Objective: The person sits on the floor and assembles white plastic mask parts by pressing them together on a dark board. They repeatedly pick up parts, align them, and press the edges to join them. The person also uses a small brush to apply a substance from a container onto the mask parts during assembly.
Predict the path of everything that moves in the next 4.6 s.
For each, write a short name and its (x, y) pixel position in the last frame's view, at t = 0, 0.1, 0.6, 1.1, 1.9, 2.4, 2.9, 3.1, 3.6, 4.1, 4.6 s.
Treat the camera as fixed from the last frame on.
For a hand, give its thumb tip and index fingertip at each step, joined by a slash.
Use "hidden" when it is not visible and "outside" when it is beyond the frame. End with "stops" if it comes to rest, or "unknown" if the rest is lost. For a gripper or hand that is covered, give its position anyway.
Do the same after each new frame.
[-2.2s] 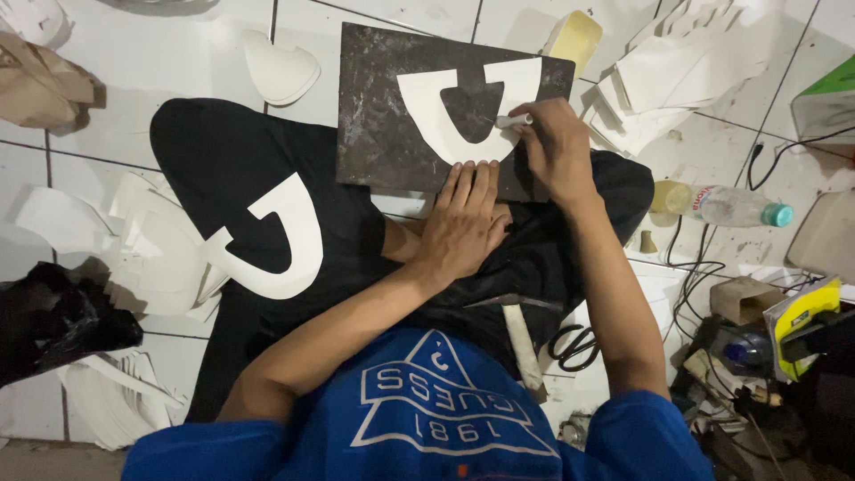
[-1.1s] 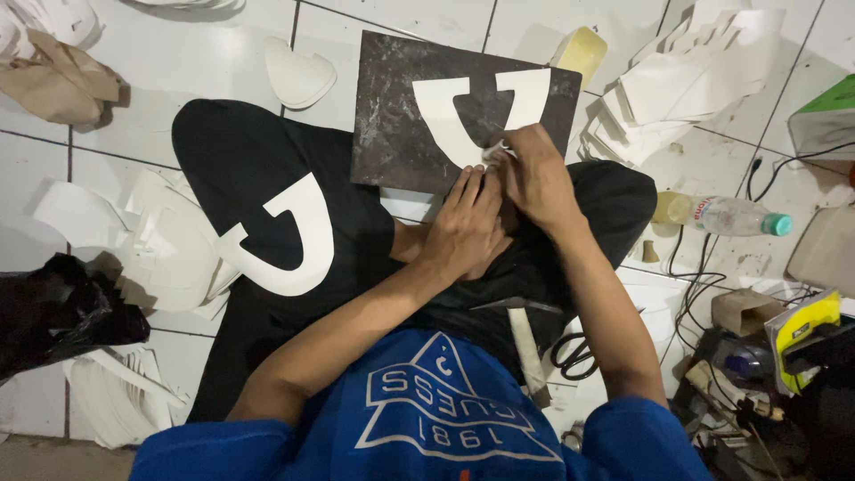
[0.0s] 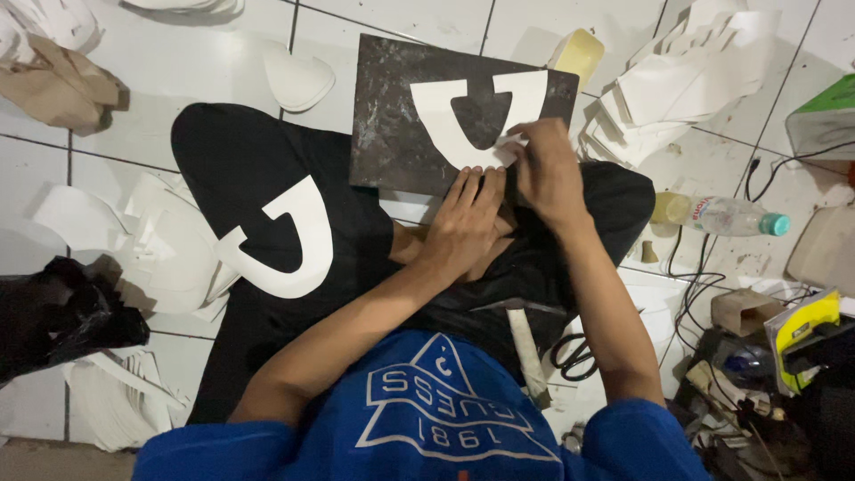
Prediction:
white U-shaped cutout: (469, 155) (469, 155) (469, 155) (469, 155) (468, 153) outside outside outside outside hidden hidden
small white brush: (510, 140) (512, 138) (496, 154) (509, 146) (611, 175) (637, 185) (652, 184) (659, 191) (643, 145) (552, 207) (525, 220)
left hand: (491, 209)/(503, 171) (491, 212)/(503, 170) (491, 213)/(500, 180) (495, 203)/(505, 173) (498, 181)/(494, 184) outside outside outside outside (524, 238)/(524, 196) (519, 237)/(518, 216)
right hand: (512, 144)/(509, 132) (514, 142)/(513, 132) (494, 161)/(493, 148) (513, 153)/(509, 139) (610, 178)/(621, 174) (636, 187)/(648, 187) (654, 186)/(662, 187) (665, 192)/(670, 194) (647, 151)/(666, 146) (576, 209)/(569, 200) (542, 229)/(537, 221)

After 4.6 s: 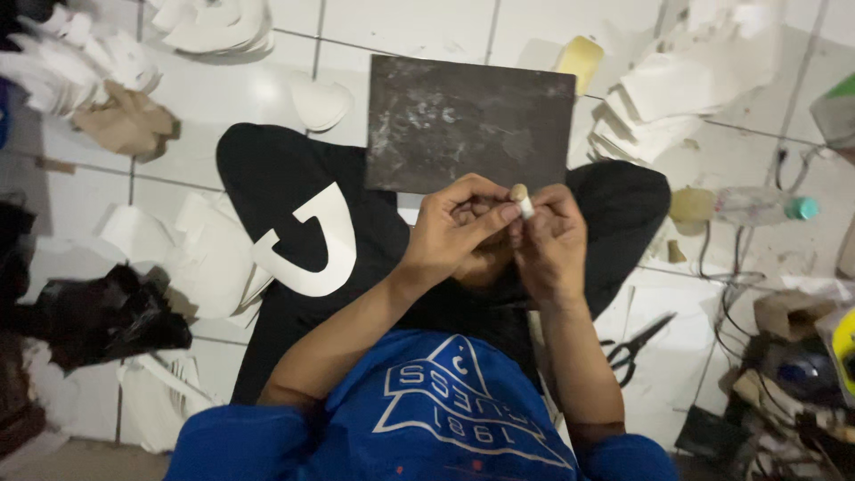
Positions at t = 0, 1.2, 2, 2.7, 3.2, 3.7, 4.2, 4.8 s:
white U-shaped cutout: (333, 274) (333, 274) (329, 275) (312, 212) (518, 161) (482, 179) (463, 181) (463, 181)
small white brush: (522, 202) (601, 60) (598, 87) (650, 73) (747, 88) (678, 103) (477, 113) (464, 115)
left hand: (516, 215)/(514, 196) (242, 195)/(217, 190) (276, 249)/(248, 249) (234, 221)/(236, 223) (465, 95)/(467, 86) (430, 120)/(426, 99) (451, 165)/(437, 134) (452, 171)/(435, 138)
right hand: (539, 209)/(537, 206) (594, 60)/(601, 54) (593, 87)/(596, 80) (646, 74)/(652, 58) (747, 87)/(755, 90) (676, 102)/(690, 94) (474, 118)/(482, 103) (457, 116)/(466, 106)

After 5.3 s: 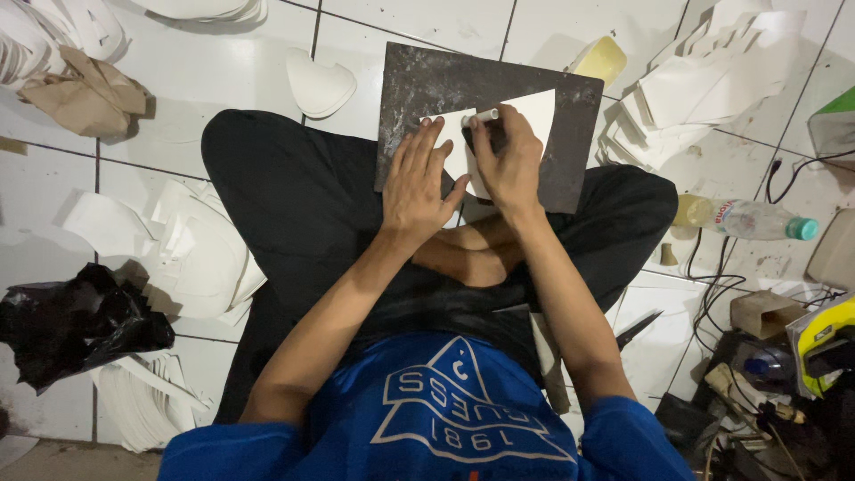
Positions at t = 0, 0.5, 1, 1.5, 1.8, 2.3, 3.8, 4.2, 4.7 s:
small white brush: (482, 118) (466, 124) (476, 156) (486, 163) (469, 144) (495, 113) (479, 146) (673, 39) (610, 66)
right hand: (476, 119)/(491, 109) (469, 129)/(463, 117) (483, 157)/(472, 149) (493, 163)/(482, 159) (477, 146)/(463, 137) (500, 119)/(490, 118) (492, 156)/(486, 142) (667, 39)/(671, 34) (605, 68)/(609, 60)

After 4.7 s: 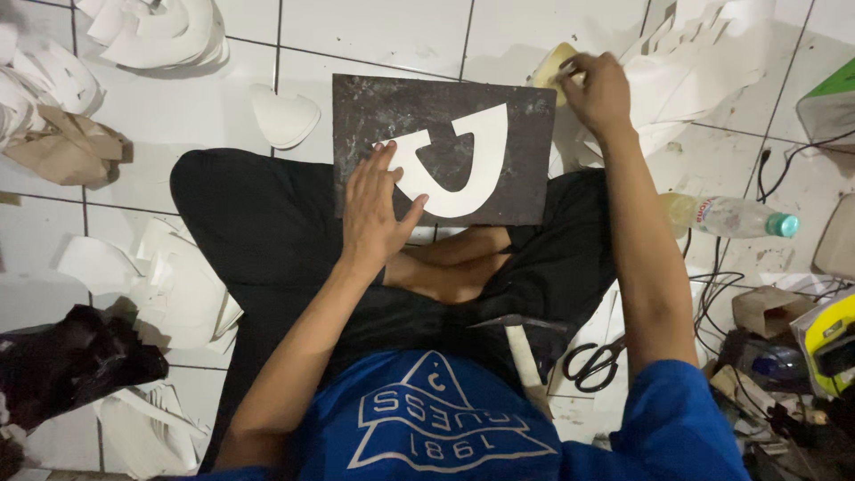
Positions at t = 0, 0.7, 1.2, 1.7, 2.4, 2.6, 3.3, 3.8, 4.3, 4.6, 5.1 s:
small white brush: (566, 72) (574, 106) (498, 119) (462, 125) (477, 125) (482, 136) (482, 163) (574, 75) (574, 81) (571, 104) (616, 104)
left hand: (424, 194)/(403, 174) (424, 196)/(403, 176) (438, 110)/(434, 92) (459, 121)/(446, 92) (456, 118)/(468, 102) (455, 123)/(472, 120) stops
right hand: (561, 75)/(565, 67) (568, 116)/(576, 115) (505, 120)/(503, 109) (464, 128)/(465, 128) (482, 130)/(475, 123) (490, 139)/(477, 131) (494, 173)/(476, 166) (572, 75)/(577, 69) (565, 85)/(570, 79) (566, 106)/(571, 98) (609, 107)/(609, 100)

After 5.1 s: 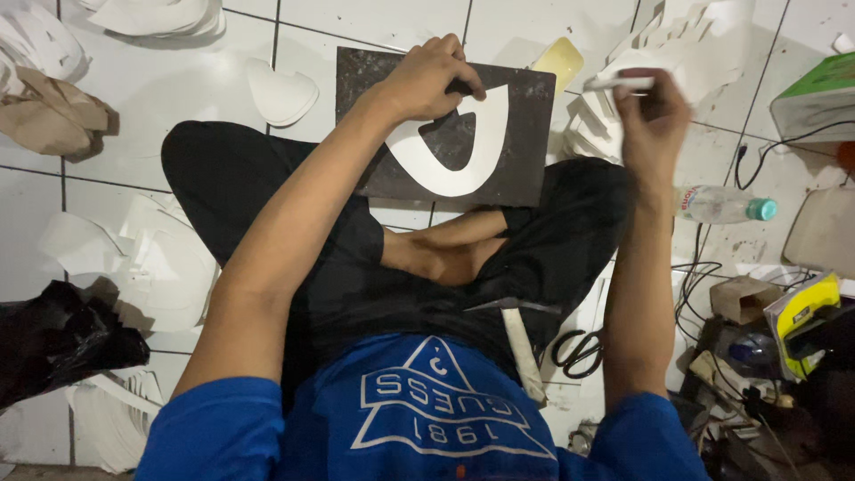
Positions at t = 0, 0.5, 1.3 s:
small white brush: (620, 83) (491, 128) (451, 170)
left hand: (461, 96)/(481, 99) (464, 100)/(482, 98) (460, 238)/(461, 199)
right hand: (613, 86)/(614, 79) (499, 134)/(486, 129) (449, 174)/(450, 161)

